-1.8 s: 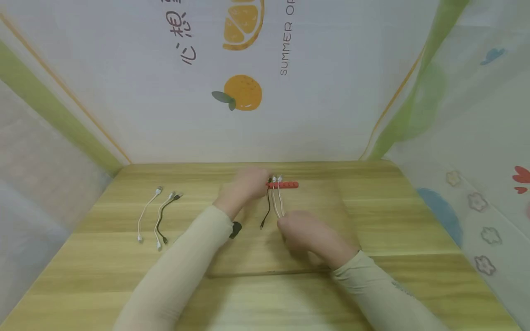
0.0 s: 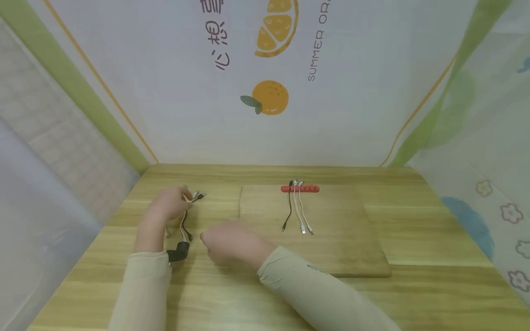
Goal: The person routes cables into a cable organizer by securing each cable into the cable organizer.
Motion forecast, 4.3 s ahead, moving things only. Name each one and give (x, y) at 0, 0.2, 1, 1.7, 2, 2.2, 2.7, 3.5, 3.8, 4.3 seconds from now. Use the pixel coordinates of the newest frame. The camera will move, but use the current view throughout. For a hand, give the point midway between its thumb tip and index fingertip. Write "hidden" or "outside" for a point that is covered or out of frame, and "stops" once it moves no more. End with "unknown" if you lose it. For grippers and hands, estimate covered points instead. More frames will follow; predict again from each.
black charging cable: (185, 217) (185, 217) (179, 228) (182, 234) (192, 228) (201, 222) (230, 221) (269, 198) (284, 194) (299, 188)
left hand: (188, 202) (196, 204) (185, 214) (181, 219) (187, 208) (191, 201) (220, 192) (266, 169) (277, 163) (291, 157)
right hand: (210, 251) (193, 246) (197, 258) (203, 255) (213, 250) (220, 245) (248, 239) (269, 239) (285, 230) (302, 228)

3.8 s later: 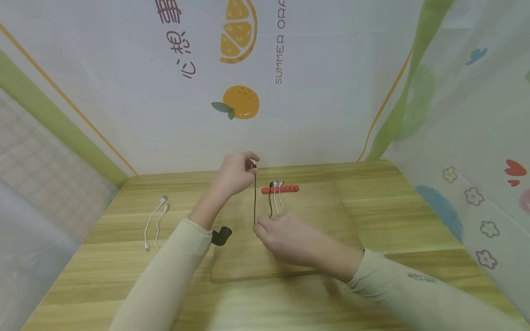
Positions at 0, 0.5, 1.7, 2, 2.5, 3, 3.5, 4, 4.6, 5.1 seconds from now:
black charging cable: (255, 197) (269, 190) (286, 193) (291, 195) (297, 196) (293, 200) (288, 203) stops
left hand: (253, 166) (265, 160) (282, 162) (287, 166) (293, 169) (287, 176) (284, 185) (283, 183) (284, 182) (280, 183)
right hand: (262, 232) (279, 228) (293, 230) (296, 233) (303, 238) (300, 239) (297, 238) (291, 234) (286, 232) (287, 231)

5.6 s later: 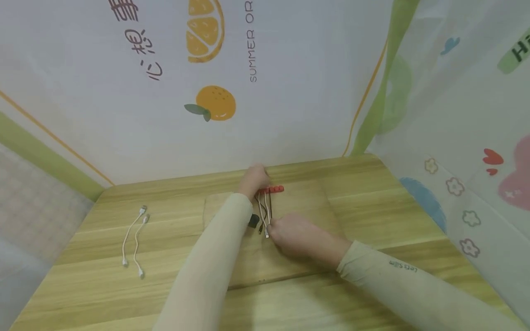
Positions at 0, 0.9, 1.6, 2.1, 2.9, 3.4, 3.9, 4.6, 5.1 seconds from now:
left hand: (260, 182) (261, 183) (265, 182) (250, 189) (182, 192) (145, 210) (142, 215) (144, 221) (146, 223)
right hand: (274, 237) (281, 233) (275, 234) (268, 236) (243, 238) (207, 252) (160, 271) (140, 292) (149, 299)

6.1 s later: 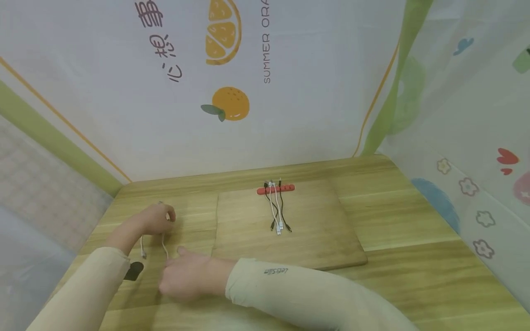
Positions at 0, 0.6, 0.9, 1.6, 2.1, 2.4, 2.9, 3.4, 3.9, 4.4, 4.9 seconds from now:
white charging cable: (163, 241) (176, 240) (181, 238) (182, 232) (201, 221) (218, 216) (247, 204) (275, 196) (289, 196) stops
left hand: (165, 225) (171, 221) (174, 217) (175, 208) (190, 198) (208, 191) (238, 178) (265, 173) (281, 175) (282, 179) (280, 181)
right hand: (171, 297) (187, 286) (191, 283) (187, 269) (212, 250) (223, 250) (252, 240) (278, 233) (294, 230) stops

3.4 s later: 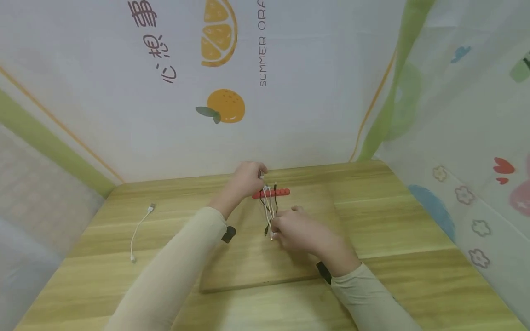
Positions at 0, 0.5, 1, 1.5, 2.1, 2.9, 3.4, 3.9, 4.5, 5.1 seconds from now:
white charging cable: (267, 202) (282, 202) (282, 203) (282, 206) stops
left hand: (260, 177) (276, 179) (277, 183) (275, 185) (278, 187) (280, 193) (250, 195) (181, 191) (143, 211) unknown
right hand: (271, 239) (288, 236) (287, 237) (286, 237) (287, 239) (286, 241) (281, 245) (277, 251) (272, 256) (270, 258)

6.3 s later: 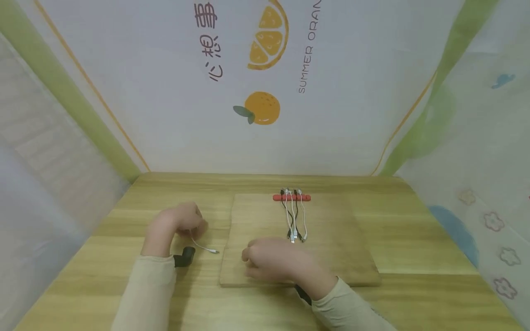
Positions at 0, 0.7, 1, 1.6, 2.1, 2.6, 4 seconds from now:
white charging cable: (195, 241) (180, 235) (186, 231) (205, 217) (239, 212) (269, 206) (319, 208)
left hand: (193, 231) (175, 223) (180, 213) (195, 191) (223, 183) (258, 179) (302, 186)
right hand: (248, 269) (204, 261) (206, 260) (216, 251) (244, 248) (271, 248) (321, 242)

